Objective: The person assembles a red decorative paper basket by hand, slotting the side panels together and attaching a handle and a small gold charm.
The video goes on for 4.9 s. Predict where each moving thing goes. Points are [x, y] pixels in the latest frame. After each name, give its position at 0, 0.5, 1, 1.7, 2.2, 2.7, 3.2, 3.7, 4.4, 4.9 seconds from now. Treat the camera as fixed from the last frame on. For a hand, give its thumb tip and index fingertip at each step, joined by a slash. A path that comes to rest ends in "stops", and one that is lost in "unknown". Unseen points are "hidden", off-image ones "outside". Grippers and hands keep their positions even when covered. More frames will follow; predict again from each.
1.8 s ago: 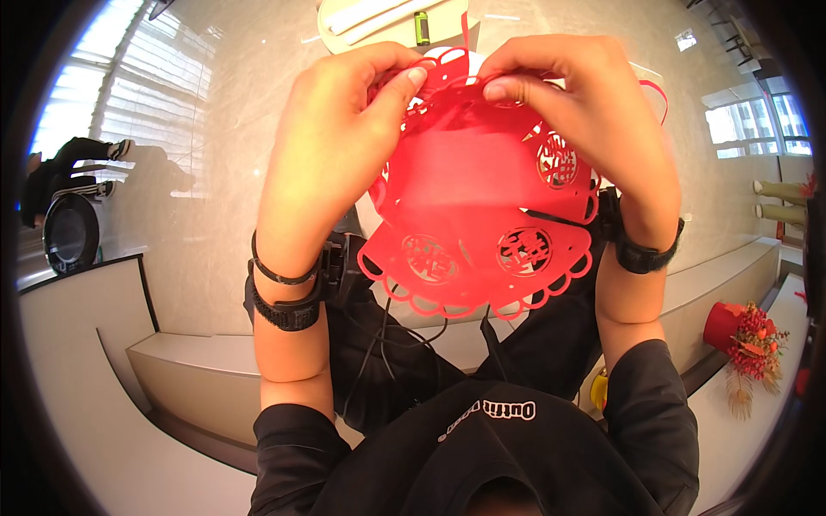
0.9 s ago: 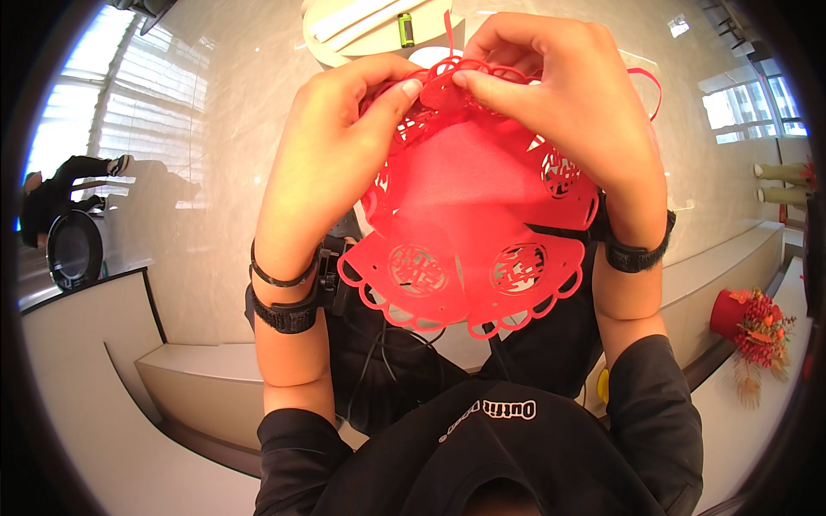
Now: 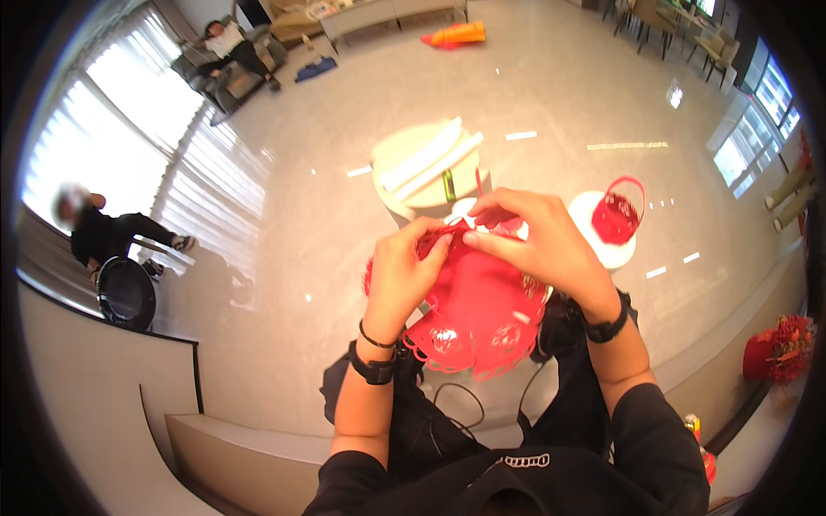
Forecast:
red paper-cut basket without handle: [478, 297] [360, 290] [371, 272] [367, 267] [349, 265] [346, 232] [337, 268] [333, 280] [350, 269] [336, 278]
left hand: [446, 239]/[443, 228] [335, 264]/[337, 254] [349, 256]/[351, 247] [355, 257]/[359, 244] [366, 263]/[363, 245] [378, 262]/[375, 243] [357, 268]/[355, 248] [353, 266]/[351, 245] [361, 267]/[359, 245] [328, 274]/[332, 250]

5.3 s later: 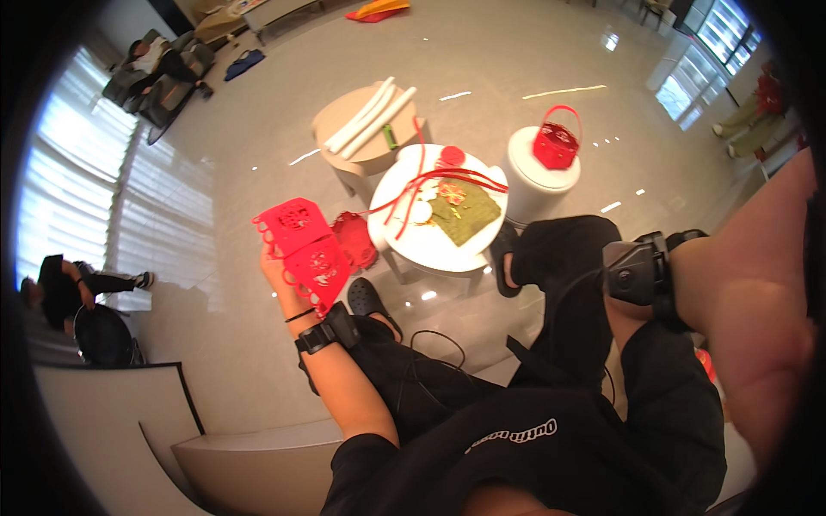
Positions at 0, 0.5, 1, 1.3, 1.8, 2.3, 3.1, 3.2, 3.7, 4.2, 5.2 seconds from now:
red paper-cut basket without handle: [305, 252] [310, 255] [330, 248] [336, 218] [299, 206] [305, 202] [309, 205] [308, 205] [309, 204] [311, 202] [413, 221]
left hand: [277, 230]/[284, 217] [287, 241]/[284, 231] [299, 221]/[296, 212] [296, 181]/[292, 174] [309, 207]/[300, 196] [313, 208]/[304, 196] [312, 206]/[305, 194] [311, 206]/[303, 193] [312, 202]/[305, 190] [323, 195]/[318, 185] [388, 185]/[383, 186]

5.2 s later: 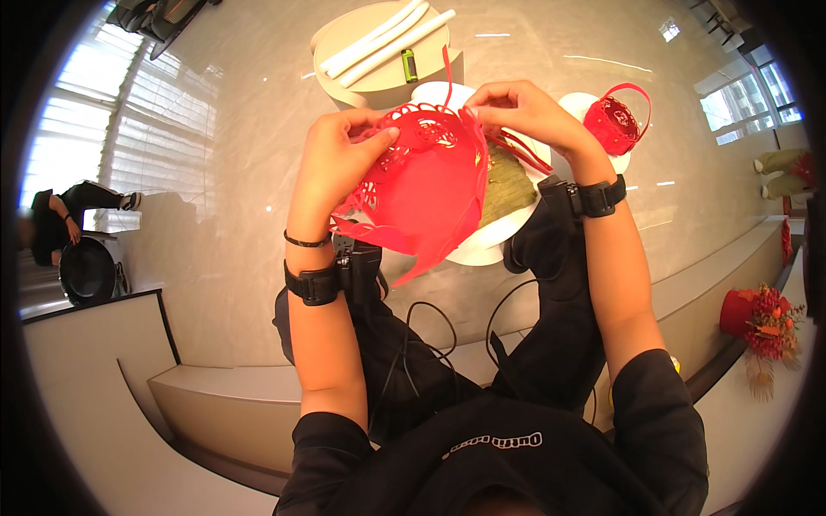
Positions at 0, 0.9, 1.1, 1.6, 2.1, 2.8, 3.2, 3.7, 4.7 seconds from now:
red paper-cut basket without handle: [419, 187] [369, 175] [380, 178] [459, 204] [473, 223] [468, 229] [469, 206] [466, 228] [481, 223]
small gold fastener: hidden hidden hidden [511, 90] [522, 131] [514, 173] [508, 199] hidden hidden
left hand: [393, 132]/[387, 131] [341, 134]/[342, 130] [351, 136]/[351, 133] [394, 142]/[423, 120] [423, 179]/[451, 151] [438, 243]/[438, 232] [384, 170]/[389, 157] [420, 144]/[412, 133] [432, 145]/[423, 122]
right hand: [473, 112]/[465, 116] [504, 187]/[504, 170] [496, 186]/[501, 173] [512, 95]/[498, 84] [517, 110]/[523, 119] [483, 186]/[471, 178] [504, 222]/[519, 183] [509, 154]/[510, 137] [508, 139]/[514, 123]

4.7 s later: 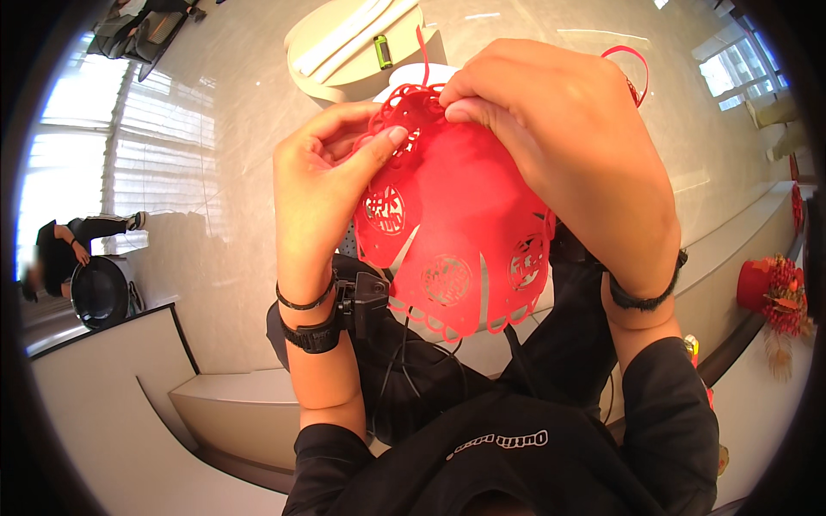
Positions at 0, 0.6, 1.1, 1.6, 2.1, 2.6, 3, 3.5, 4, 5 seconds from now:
red paper-cut basket without handle: [458, 213] [450, 187] [418, 176] [449, 244] [456, 278] [456, 243] [453, 231] [457, 224] [456, 231] [460, 207]
small gold fastener: hidden [473, 92] [451, 192] [450, 174] hidden hidden hidden hidden hidden hidden
left hand: [398, 132]/[388, 109] [379, 178]/[388, 138] [421, 227]/[419, 216] [410, 213]/[412, 178] [411, 167]/[397, 141] [408, 151]/[391, 143] [404, 148]/[387, 141] [421, 153]/[402, 129] [407, 155]/[397, 137] [329, 119]/[348, 138]
right hand: [475, 115]/[479, 95] [491, 111]/[468, 71] [468, 194]/[450, 158] [462, 187]/[460, 154] [436, 122]/[428, 124] [466, 181]/[424, 128] [447, 141]/[424, 124] [455, 131]/[427, 116] [462, 136]/[430, 121] [501, 61]/[497, 46]

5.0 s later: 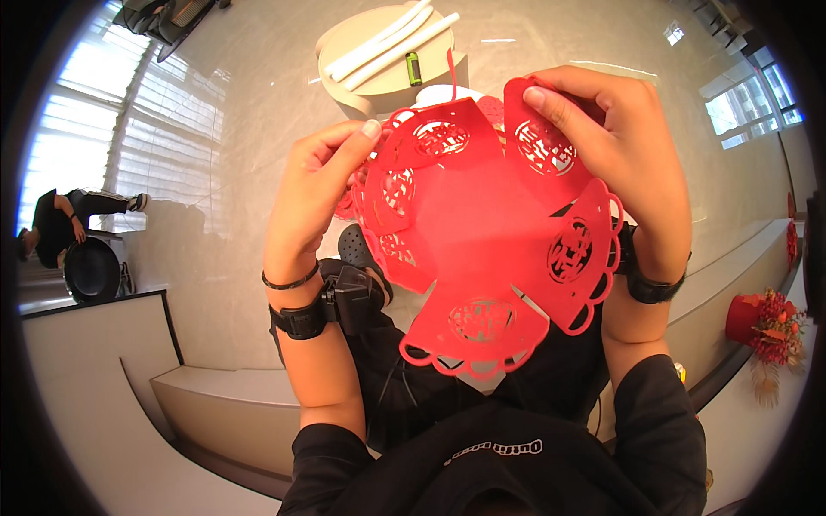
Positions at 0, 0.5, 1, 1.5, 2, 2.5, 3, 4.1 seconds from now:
red paper-cut basket without handle: [484, 222] [476, 222] [483, 228] [497, 251] [499, 258] [504, 256] [501, 258] [498, 252]
left hand: [371, 126]/[382, 146] [381, 135]/[397, 127] [406, 142]/[411, 132] [435, 157]/[439, 156] [440, 158]/[445, 164] [439, 152]/[447, 158] [441, 160]/[450, 162] [431, 142]/[446, 151]
right hand: [538, 97]/[534, 82] [532, 113]/[521, 93] [521, 118]/[498, 91] [478, 154]/[479, 136] [477, 149]/[488, 128] [486, 149]/[497, 132] [487, 151]/[492, 136] [481, 145]/[488, 128]

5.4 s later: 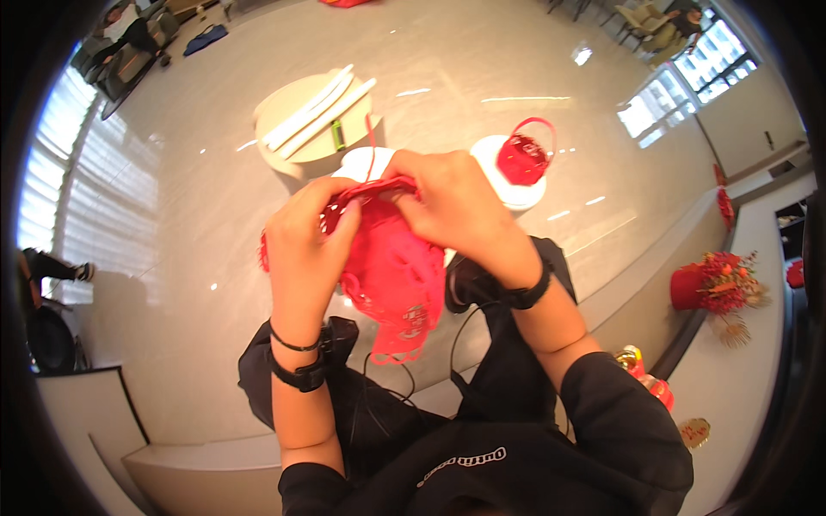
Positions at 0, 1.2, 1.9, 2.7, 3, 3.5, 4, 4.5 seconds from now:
red paper-cut basket without handle: [391, 264] [252, 242] [293, 232] [281, 236] [280, 238] [305, 247] [371, 204] [372, 194]
small gold fastener: hidden hidden [379, 237] [372, 241] [382, 201] [384, 196] hidden hidden
left hand: [354, 204]/[352, 184] [225, 200]/[218, 181] [277, 201]/[272, 182] [263, 206]/[258, 190] [263, 205]/[258, 190] [285, 204]/[284, 189] [341, 203]/[349, 177] [352, 207]/[363, 187]
right hand: [408, 191]/[401, 179] outside [393, 229]/[386, 223] [379, 234]/[383, 228] [388, 201]/[391, 197] [388, 193]/[391, 191] [388, 172]/[388, 172] [388, 169]/[386, 168]

